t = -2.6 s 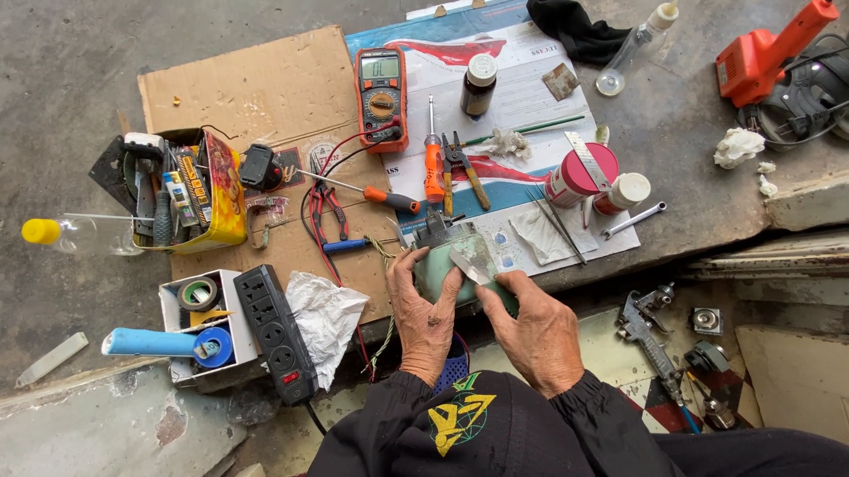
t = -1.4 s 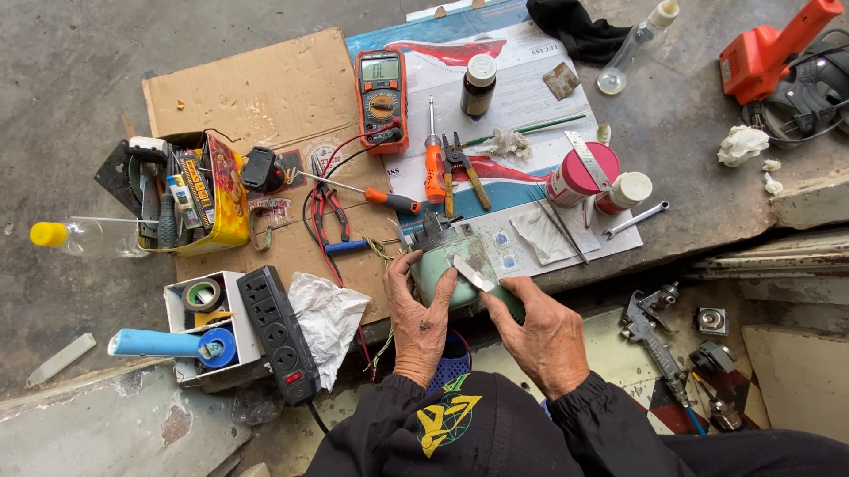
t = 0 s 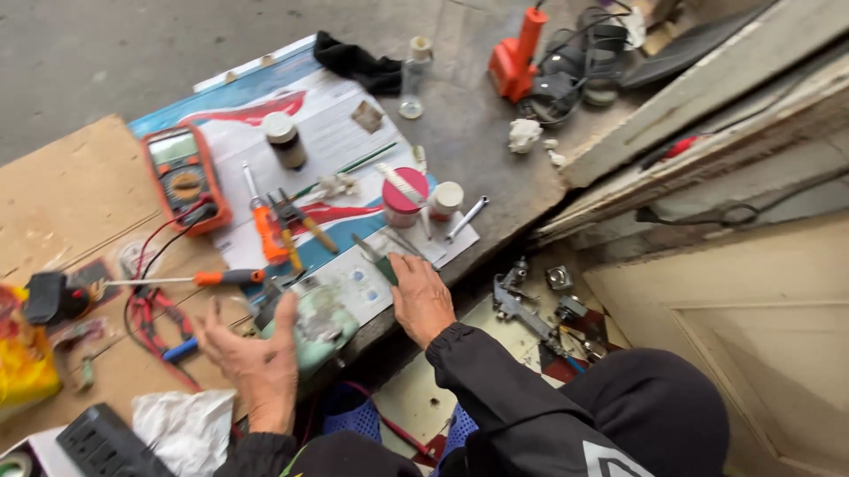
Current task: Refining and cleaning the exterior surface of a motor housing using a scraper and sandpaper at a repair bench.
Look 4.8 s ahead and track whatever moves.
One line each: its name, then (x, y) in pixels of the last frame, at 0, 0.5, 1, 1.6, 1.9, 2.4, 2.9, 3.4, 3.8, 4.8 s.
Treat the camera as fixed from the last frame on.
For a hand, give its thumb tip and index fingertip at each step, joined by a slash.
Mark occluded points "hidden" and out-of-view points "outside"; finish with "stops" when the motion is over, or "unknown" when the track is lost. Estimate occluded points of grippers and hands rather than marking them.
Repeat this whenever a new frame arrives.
green motor housing: (316, 325) (316, 325) (316, 325) (316, 325) (316, 325) (316, 325) (303, 322) (298, 321) (302, 326) (304, 326)
green-handled scraper knife: (382, 264) (399, 272) (399, 272) (399, 272) (399, 272) (399, 272) (399, 272) (385, 265) (384, 287) (339, 333)
right hand: (393, 288)/(392, 257) (837, 410)/outside outside (569, 379)/(567, 358) (519, 379)/(524, 321) (522, 390)/(523, 349) (436, 328)/(435, 298) (391, 282)/(397, 258) (385, 312)/(389, 285) (336, 343)/(337, 319)

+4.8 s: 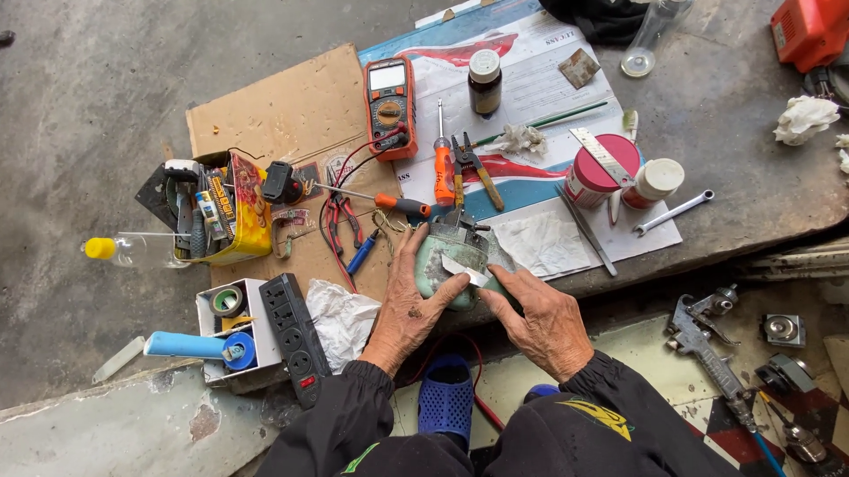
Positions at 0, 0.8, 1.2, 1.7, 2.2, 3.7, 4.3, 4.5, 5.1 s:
left hand: (472, 278)/(426, 221) (473, 274)/(427, 223) (474, 269)/(427, 222) (458, 276)/(424, 226) (472, 270)/(426, 224) (461, 283)/(423, 227) (479, 294)/(422, 224) stops
right hand: (483, 291)/(490, 268) (479, 292)/(489, 270) (480, 288)/(488, 268) (477, 301)/(487, 269) (476, 286)/(486, 267) (484, 304)/(491, 285) (481, 290)/(489, 272) stops

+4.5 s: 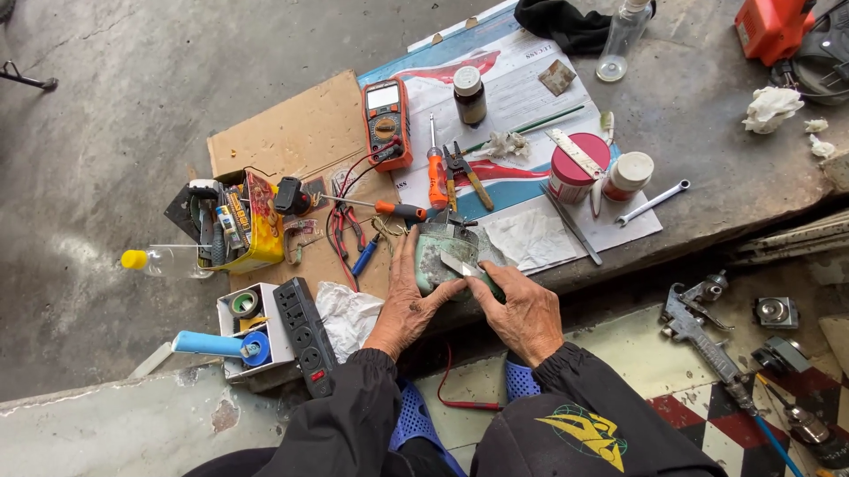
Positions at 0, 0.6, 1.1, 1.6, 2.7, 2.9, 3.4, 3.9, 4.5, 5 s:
green-handled scraper knife: (482, 276) (481, 281) (484, 266) (480, 267) (478, 257) (472, 267) (465, 268) (456, 274) (445, 287) (446, 271)
left hand: (466, 282)/(416, 224) (465, 281)/(415, 224) (466, 281)/(416, 225) (466, 282)/(416, 227) (465, 282)/(415, 226) (468, 288)/(411, 228) (468, 291)/(409, 230) (465, 301)/(407, 231) (465, 295)/(408, 232) (474, 291)/(405, 237)

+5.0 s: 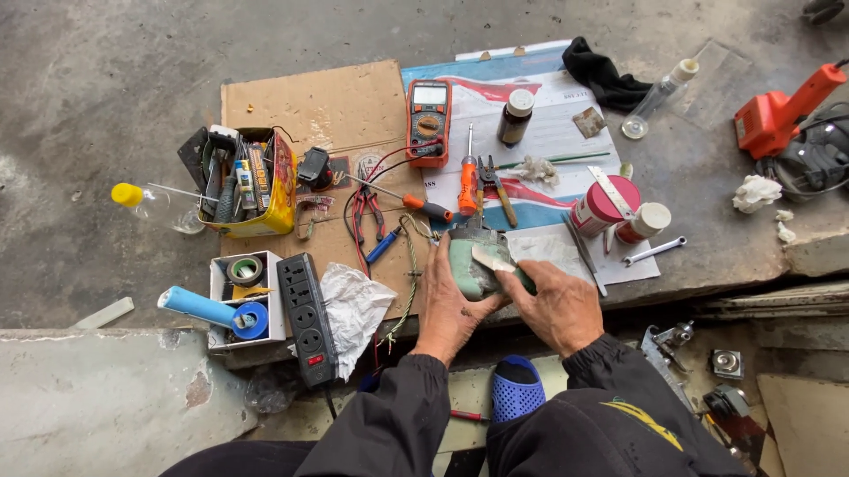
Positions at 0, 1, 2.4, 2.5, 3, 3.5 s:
green-handled scraper knife: (512, 270) (512, 269) (574, 252) (574, 240) (621, 286) (621, 286)
small white creased sheet: (544, 248) (544, 248) (544, 248) (544, 248) (544, 248) (551, 226)
left hand: (511, 296)/(446, 231) (511, 298)/(451, 259) (489, 317)/(434, 269) (491, 316)/(434, 270) (492, 322)/(433, 273) (479, 324)/(433, 281)
right hand: (499, 273)/(517, 265) (506, 275)/(525, 264) (555, 278)/(566, 248) (558, 272)/(574, 235) (539, 284)/(539, 258) (547, 257)/(551, 224)

